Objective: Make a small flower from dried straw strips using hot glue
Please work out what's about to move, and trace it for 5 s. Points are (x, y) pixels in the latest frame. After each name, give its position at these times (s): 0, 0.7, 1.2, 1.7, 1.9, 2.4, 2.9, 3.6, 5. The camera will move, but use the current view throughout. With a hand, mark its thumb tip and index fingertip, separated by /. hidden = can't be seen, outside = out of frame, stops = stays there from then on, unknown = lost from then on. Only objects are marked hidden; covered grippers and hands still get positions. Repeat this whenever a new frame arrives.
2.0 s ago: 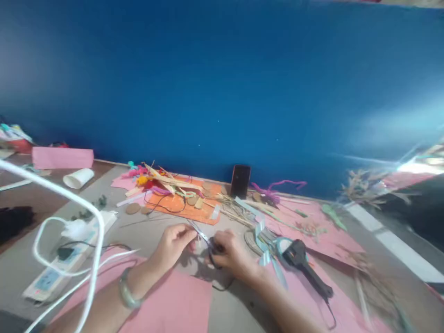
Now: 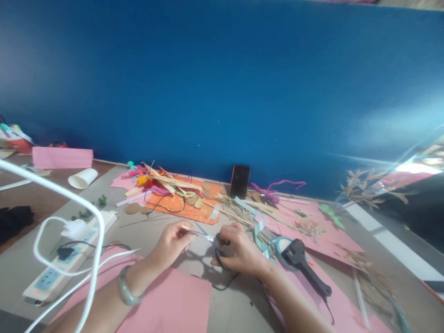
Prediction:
black-handled scissors: (214, 240) (213, 241) (213, 241) (212, 241) (212, 242) (214, 242) (218, 236) (220, 231) (242, 247)
short dried straw strip: (191, 230) (190, 230) (190, 230) (189, 230) (190, 230) (190, 230) (195, 231) (194, 233) (177, 213)
left hand: (196, 233)/(194, 237) (195, 233)/(195, 236) (196, 234)/(195, 237) (195, 234)/(195, 238) (196, 234)/(195, 238) (195, 234)/(194, 238) (196, 230)/(197, 236) (195, 228)/(202, 233) (176, 222)/(177, 218)
right hand: (215, 260)/(224, 250) (215, 258)/(225, 250) (214, 259)/(225, 251) (212, 260)/(227, 251) (216, 256)/(228, 251) (219, 251)/(229, 250) (218, 242)/(232, 247) (216, 237)/(232, 243) (247, 245)/(259, 253)

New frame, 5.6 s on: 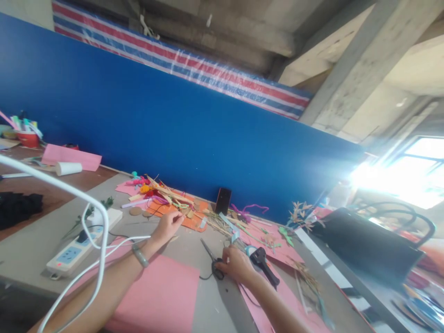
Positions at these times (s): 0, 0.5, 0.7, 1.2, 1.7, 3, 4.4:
short dried straw strip: (182, 216) (182, 210) (182, 211) hidden hidden (183, 231) (188, 242)
long pale straw stick: hidden hidden hidden (212, 218) (189, 219) (212, 217) (193, 234)
left hand: (184, 217)/(183, 221) (185, 209)/(185, 214) (185, 213)/(186, 216) (170, 293)/(168, 289) (178, 276)/(176, 283) (187, 229)/(185, 234) (190, 240)/(184, 247)
right hand: (221, 263)/(225, 262) (217, 224)/(217, 226) (217, 222)/(216, 226) (220, 222)/(217, 224) (197, 227)/(195, 230) (222, 223)/(219, 221) (191, 236)/(192, 239)

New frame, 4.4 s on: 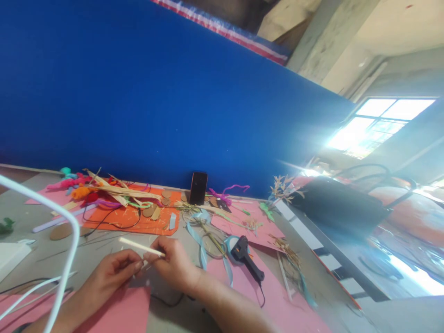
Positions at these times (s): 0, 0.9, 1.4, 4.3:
short dried straw strip: (144, 265) (142, 262) (139, 253) (130, 246)
long pale straw stick: (151, 251) (155, 253) (173, 236) hidden
left hand: (144, 262)/(140, 270) (143, 260)/(141, 264) (141, 253)/(135, 262) (133, 246)/(131, 250)
right hand: (148, 255)/(150, 259) (148, 254)/(149, 260) (160, 237)/(164, 244) unknown

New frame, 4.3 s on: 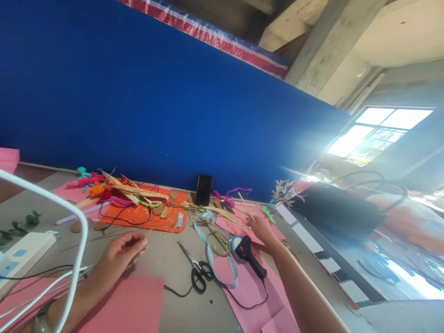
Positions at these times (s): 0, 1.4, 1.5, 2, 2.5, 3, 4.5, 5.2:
short dried straw strip: (146, 240) (157, 245) (156, 249) (155, 252) (158, 249) (160, 244) (158, 250) (158, 251)
long pale straw stick: hidden (155, 239) (153, 243) (155, 248) (157, 245) (171, 233) (172, 240) (170, 241)
left hand: (149, 239)/(145, 243) (157, 242)/(155, 253) (158, 244)/(156, 254) (160, 250)/(156, 263) (161, 249)/(155, 260) (158, 243)/(155, 254) stops

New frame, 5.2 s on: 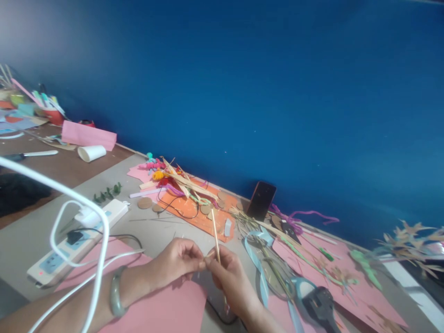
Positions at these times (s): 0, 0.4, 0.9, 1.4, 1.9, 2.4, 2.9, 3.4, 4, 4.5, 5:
short dried straw strip: (205, 262) (203, 255) (204, 260) (206, 258) (204, 258) (201, 254) (198, 257) (201, 264) (206, 259) (206, 253) (203, 259)
long pale straw stick: (219, 256) (206, 255) (204, 258) (214, 258) (222, 260) (230, 261) (222, 261) (226, 258) (226, 257) (217, 253) (205, 258)
left hand: (207, 259)/(201, 264) (203, 249)/(199, 257) (210, 260)/(197, 275) (206, 257)/(199, 264) (208, 256)/(198, 269) (204, 252)/(197, 258) (203, 261)/(199, 264) (206, 260)/(201, 263) (207, 260)/(201, 264) (204, 251)/(199, 259) (207, 258)/(202, 267)
right hand: (205, 254)/(210, 264) (208, 256)/(208, 272) (205, 256)/(209, 277) (216, 248)/(224, 274) unknown

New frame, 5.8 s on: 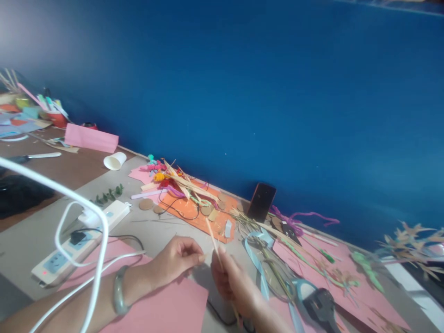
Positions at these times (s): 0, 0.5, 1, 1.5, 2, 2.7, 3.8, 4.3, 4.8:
long pale straw stick: (221, 262) (211, 262) (222, 259) (229, 258) (226, 259) (224, 261) (223, 261) (225, 260) (216, 254)
left hand: (207, 254)/(201, 262) (207, 256)/(200, 263) (208, 259)/(201, 265) (204, 252)/(201, 260) (206, 260)/(201, 264) (208, 260)/(199, 262) (205, 261)/(199, 262) (207, 264)/(201, 263) (206, 253)/(199, 261)
right hand: (217, 244)/(221, 271) (211, 249)/(219, 280) (205, 253)/(212, 263) (213, 248)/(220, 259) (207, 254)/(215, 264) (206, 256)/(212, 268) (205, 259)/(211, 271) (204, 256)/(210, 266) (210, 252)/(210, 261)

